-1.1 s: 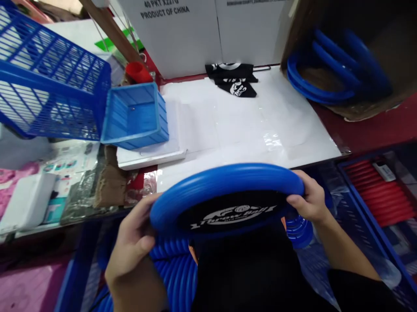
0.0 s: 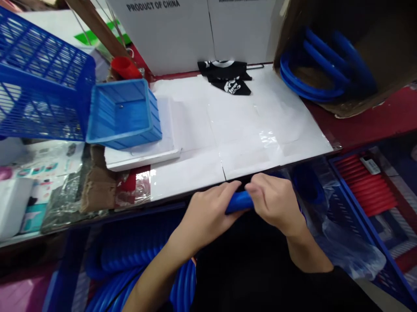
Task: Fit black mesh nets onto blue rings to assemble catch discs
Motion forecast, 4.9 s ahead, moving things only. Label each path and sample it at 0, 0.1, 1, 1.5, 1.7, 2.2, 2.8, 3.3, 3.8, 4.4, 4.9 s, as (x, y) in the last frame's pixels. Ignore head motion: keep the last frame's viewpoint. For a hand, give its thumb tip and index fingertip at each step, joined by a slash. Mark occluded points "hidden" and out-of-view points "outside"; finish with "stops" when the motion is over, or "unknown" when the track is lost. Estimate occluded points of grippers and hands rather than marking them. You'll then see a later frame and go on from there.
assembled blue catch disc with black net: (240, 203) (242, 203) (230, 209) (220, 215) (223, 212) (224, 208) (227, 212) (170, 261) (144, 277) outside hidden
left hand: (245, 202)/(239, 191) (243, 206)/(239, 200) (198, 246)/(207, 214) (226, 234)/(229, 212) (220, 231)/(220, 212) (199, 238)/(203, 213) (229, 233)/(228, 212) outside/(125, 280) (94, 301)/(117, 252) outside outside
right hand: (250, 182)/(254, 195) (247, 200)/(250, 197) (268, 219)/(256, 197) (258, 235)/(251, 208) (250, 232)/(247, 208) (262, 224)/(252, 201) (243, 230)/(240, 210) (244, 227)/(232, 207) (230, 227)/(224, 211) (219, 257)/(203, 243) outside

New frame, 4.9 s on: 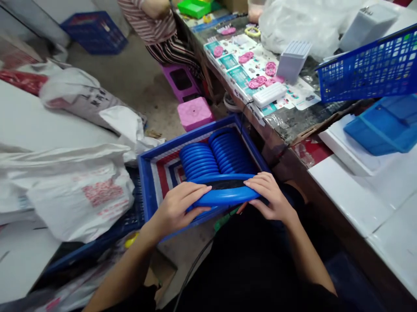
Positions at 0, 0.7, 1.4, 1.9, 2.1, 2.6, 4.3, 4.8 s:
assembled blue catch disc with black net: (225, 191) (179, 178) (174, 203) (175, 200) (179, 196) (179, 196) hidden hidden
blue plastic ring: hidden hidden hidden hidden hidden hidden (299, 295) outside
left hand: (210, 206)/(216, 188) (158, 187)/(155, 182) (169, 203)/(163, 204) (185, 211)/(180, 210) unknown
right hand: (248, 203)/(241, 184) (246, 174)/(243, 159) (262, 179)/(260, 172) (255, 184)/(253, 178) (255, 184)/(253, 179) (252, 188)/(252, 189) outside outside

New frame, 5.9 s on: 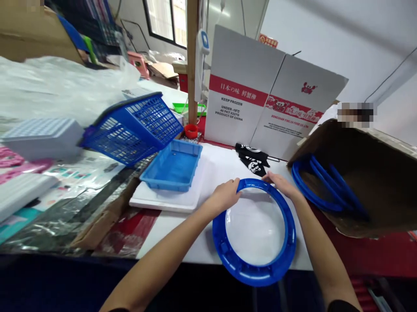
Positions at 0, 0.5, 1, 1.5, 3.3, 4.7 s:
blue plastic ring: (254, 231) (244, 238) (252, 234) (252, 234) (245, 212) (245, 217)
black mesh net with Throw Ball logo: (254, 165) (268, 169) (273, 192) hidden (256, 226) (246, 216)
left hand: (241, 192)/(239, 186) (236, 194)/(240, 180) (256, 182)/(264, 193) unknown
right hand: (263, 171)/(261, 182) (282, 166)/(281, 172) (281, 170)/(266, 172) (272, 176)/(264, 178) (271, 188)/(272, 185) (253, 206)/(258, 201)

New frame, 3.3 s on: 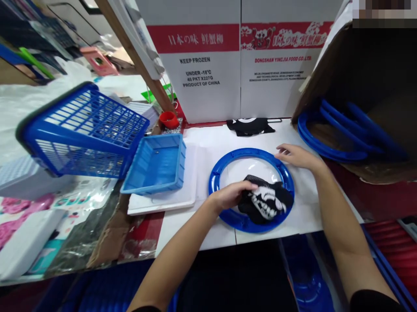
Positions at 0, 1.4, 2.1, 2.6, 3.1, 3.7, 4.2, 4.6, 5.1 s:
blue plastic ring: (251, 189) (251, 195) (249, 195) (250, 196) (250, 212) (256, 217) stops
black mesh net with Throw Ball logo: (265, 201) (255, 191) (252, 192) (250, 192) (254, 206) (254, 214) (251, 210) (251, 209) (251, 206)
left hand: (257, 186)/(260, 191) (244, 170)/(245, 155) (250, 198)/(250, 177) (257, 212)/(253, 178) (265, 228)/(259, 190) (248, 188)/(253, 184) (251, 186)/(250, 181) (247, 176)/(247, 178) (243, 171)/(247, 173)
right hand: (275, 156)/(276, 152) (259, 181)/(263, 174) (255, 180)/(254, 166) (259, 185)/(255, 165) (269, 177)/(254, 176) (259, 177)/(255, 179) (259, 181)/(257, 188) (256, 175)/(254, 179) (256, 172)/(254, 173)

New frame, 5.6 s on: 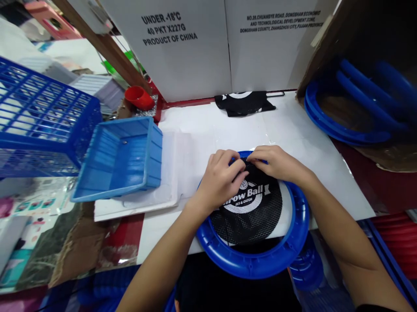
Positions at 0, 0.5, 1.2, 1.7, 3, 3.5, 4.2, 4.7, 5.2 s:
left hand: (245, 171)/(242, 173) (269, 220)/(264, 216) (239, 160)/(240, 162) (238, 158)/(245, 159) (235, 160)/(244, 160) (235, 160)/(243, 160) (235, 161)/(241, 160) (256, 232)/(259, 223) (261, 249)/(270, 248)
right hand: (254, 160)/(246, 165) (253, 160)/(248, 167) (253, 159)/(245, 163) (255, 158)/(245, 162) (257, 159)/(246, 163) (254, 161)/(243, 163) (254, 161)/(245, 164) (277, 205)/(259, 202) (271, 243)/(259, 238)

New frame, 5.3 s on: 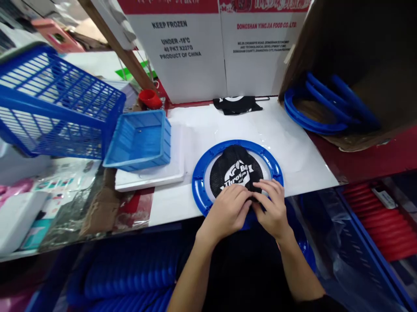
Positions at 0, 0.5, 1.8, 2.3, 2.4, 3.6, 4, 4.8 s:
blue plastic ring: (238, 185) (237, 169) (236, 168) (236, 167) (236, 166) (256, 187) stops
black mesh net with Throw Ball logo: (237, 173) (233, 164) (234, 165) (234, 166) (234, 165) (245, 183) stops
left hand: (248, 200)/(256, 198) (238, 190)/(244, 190) (237, 196)/(243, 199) (236, 197)/(242, 200) (235, 197)/(242, 201) (222, 180)/(221, 182) (227, 179)/(222, 180) (222, 176)/(223, 177)
right hand: (256, 197)/(246, 193) (254, 186)/(243, 190) (252, 195)/(247, 199) (253, 196)/(247, 201) (253, 196)/(247, 202) (225, 177)/(226, 178) (224, 173)/(219, 175) (224, 172)/(219, 176)

